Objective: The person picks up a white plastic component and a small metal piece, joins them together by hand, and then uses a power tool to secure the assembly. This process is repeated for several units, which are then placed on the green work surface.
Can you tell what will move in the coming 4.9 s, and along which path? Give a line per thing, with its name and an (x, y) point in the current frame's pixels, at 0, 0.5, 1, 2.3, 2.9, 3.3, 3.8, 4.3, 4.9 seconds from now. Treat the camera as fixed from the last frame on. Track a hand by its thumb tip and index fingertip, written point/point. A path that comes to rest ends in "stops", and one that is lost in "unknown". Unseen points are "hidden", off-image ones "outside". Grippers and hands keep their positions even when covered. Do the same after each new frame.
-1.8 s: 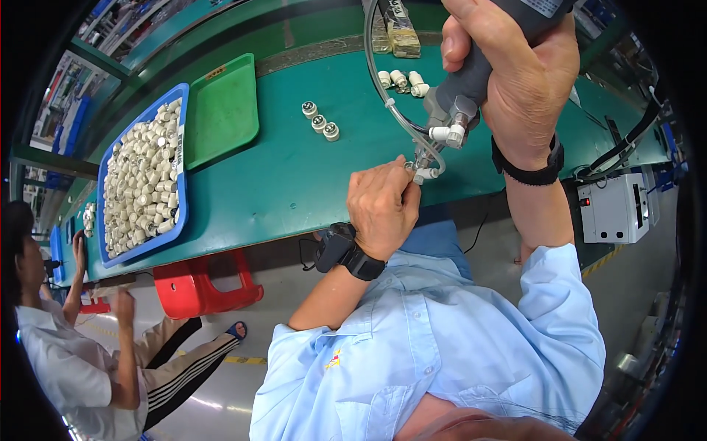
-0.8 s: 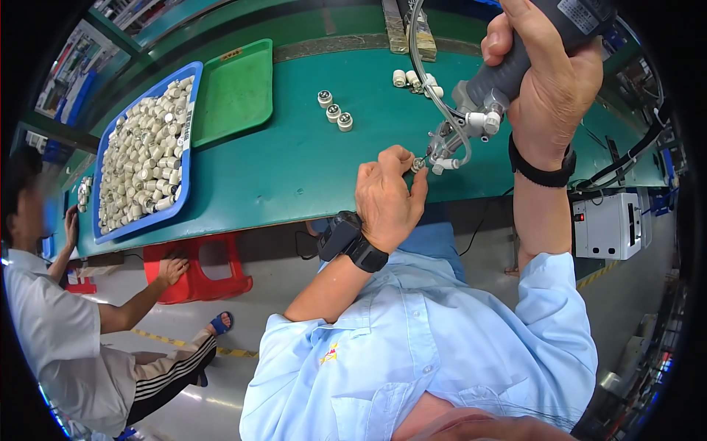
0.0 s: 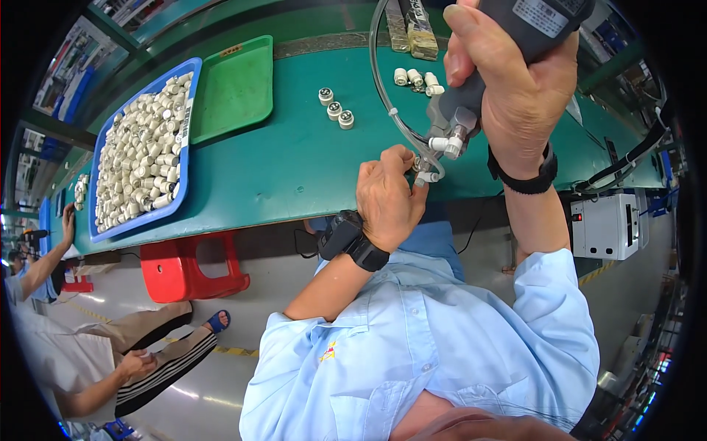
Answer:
gray power screwdriver: (481, 79) (583, 78) (607, 87) (616, 84) stops
white cylindrical component: (418, 163) (383, 131) (348, 102) stops
white cylindrical component: (401, 77) (401, 77) hidden (420, 184) (417, 192) (420, 197) (423, 206) stops
left hand: (415, 179)/(406, 153) (411, 160)/(411, 151) (387, 92)/(397, 68) (428, 191)/(429, 167) (420, 194)/(421, 183) (423, 197)/(424, 184) (426, 202)/(426, 190) stops
right hand: (455, 15)/outside (610, 37)/(598, 13) (619, 50)/(614, 43) (441, 181)/(437, 173) (439, 184)/(433, 173) (440, 196)/(438, 188) stops

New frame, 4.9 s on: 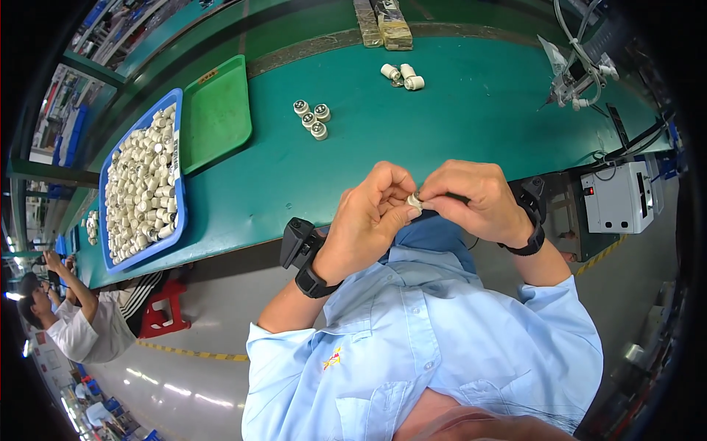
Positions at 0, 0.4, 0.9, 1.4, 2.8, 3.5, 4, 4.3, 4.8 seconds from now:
gray power screwdriver: (599, 46) (599, 46) (593, 19) (543, 45) (453, 82) (476, 68) (462, 73) (455, 76) (419, 108)
white cylindrical component: (414, 204) (417, 171) (405, 169) (409, 170) (402, 173) (405, 170) (405, 170) (405, 170) hidden
left hand: (414, 206)/(411, 190) (407, 186)/(414, 181) (406, 177)/(404, 179) (410, 175)/(405, 182) (406, 185)/(389, 163) (408, 177)/(390, 160) (407, 180)/(392, 162) stops
right hand: (431, 200)/(426, 192) (460, 162)/(463, 148) unknown

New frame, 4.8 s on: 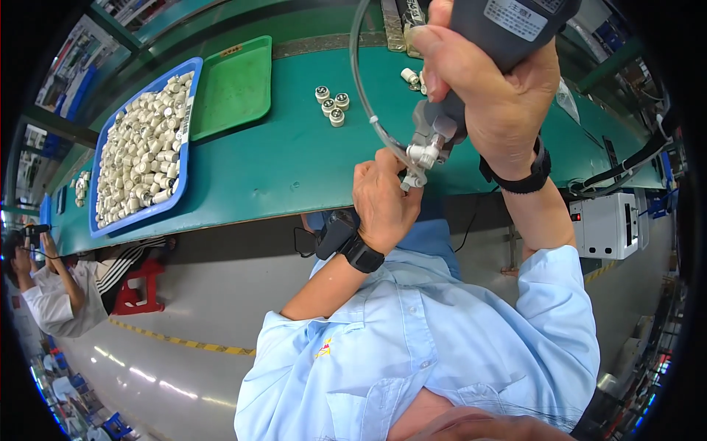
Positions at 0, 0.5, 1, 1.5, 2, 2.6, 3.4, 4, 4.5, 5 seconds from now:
gray power screwdriver: (458, 99) (601, 83) (602, 81) (614, 69) stops
white cylindrical component: (409, 76) (409, 76) (410, 102) (410, 131) (395, 178) (345, 218) (387, 178) (398, 174) (422, 161) (412, 168)
white cylindrical component: (429, 77) (429, 77) (429, 77) (429, 77) (389, 224) (399, 178) (411, 108) stops
left hand: (414, 180)/(406, 157) (360, 121)/(365, 107) (402, 90)/(418, 69) (408, 123)/(411, 114) (379, 165)/(391, 149) (349, 226)/(348, 197) (397, 188)/(388, 166) (401, 182)/(397, 162) (416, 177)/(416, 151) (411, 180)/(405, 155)

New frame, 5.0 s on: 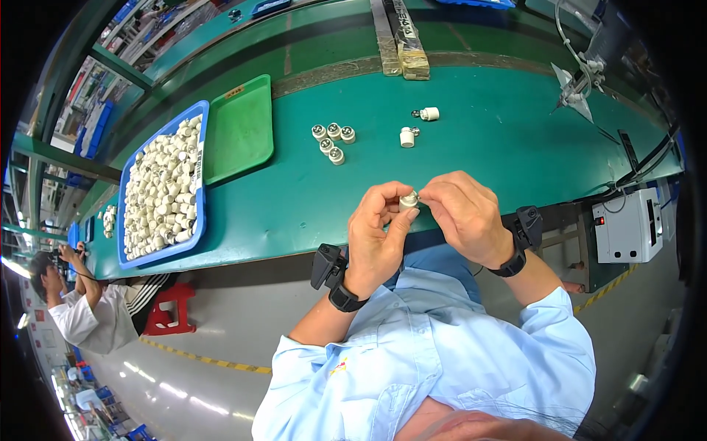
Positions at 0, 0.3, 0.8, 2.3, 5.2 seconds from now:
gray power screwdriver: (605, 46) (605, 46) (605, 46) (605, 46) (546, 76)
white cylindrical component: (409, 202) (404, 205) (404, 208) (416, 225) (419, 195)
left hand: (412, 212)/(404, 188) (408, 212)/(403, 191) (409, 214)/(398, 197) (419, 232)/(411, 214) (420, 202)/(415, 200)
right hand: (429, 195)/(428, 191) (425, 199)/(423, 194) (425, 198)/(420, 195) (431, 225)/(428, 219) outside

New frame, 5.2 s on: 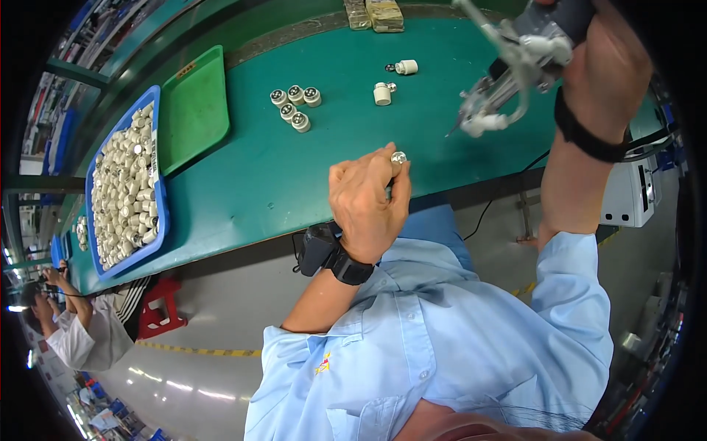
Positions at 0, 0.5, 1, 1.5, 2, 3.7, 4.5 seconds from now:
gray power screwdriver: (547, 28) (483, 57) (473, 58) (457, 54) (480, 44) (592, 44) (617, 36)
white cylindrical component: (399, 160) (399, 159) (400, 158) (392, 159) (399, 158) hidden (317, 110)
white cylindrical component: (382, 95) (382, 95) (382, 95) (382, 95) (382, 95) (382, 95) (410, 160)
left hand: (401, 167)/(395, 166) (400, 173)/(397, 162) (397, 176)/(398, 162) (394, 173)/(379, 144) (404, 166)/(380, 135) (359, 99)/(353, 86) (410, 170)/(403, 131)

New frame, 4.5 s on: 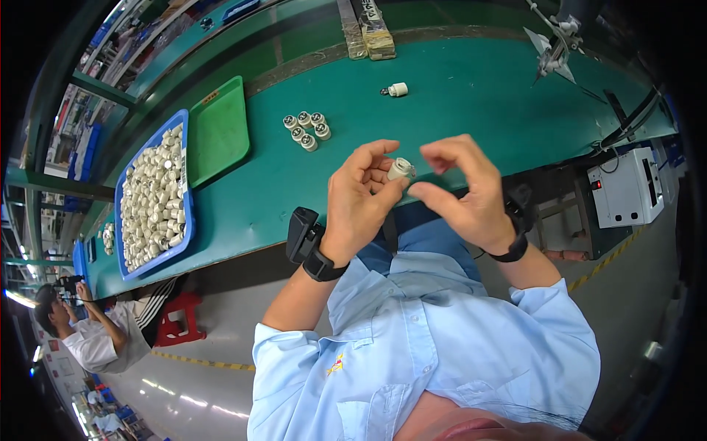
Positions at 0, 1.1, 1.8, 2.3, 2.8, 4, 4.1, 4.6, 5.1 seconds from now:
gray power screwdriver: (577, 13) (577, 13) (577, 13) (577, 13) (577, 13) outside outside (423, 74) (418, 85)
white cylindrical component: (399, 170) (398, 196) (399, 209) (403, 211) (404, 209) (392, 181) stops
left hand: (403, 180)/(395, 146) (403, 205)/(396, 189) (405, 216)/(398, 200) (410, 219)/(396, 196) (410, 216)/(405, 203) (397, 187)/(392, 191) (395, 188)/(391, 192) (398, 191)/(394, 191) (400, 194)/(395, 194)
right hand: (425, 182)/(427, 154) (425, 189)/(420, 186) (415, 201)/(412, 195) (419, 209)/(414, 204) (420, 205)/(417, 192) unknown

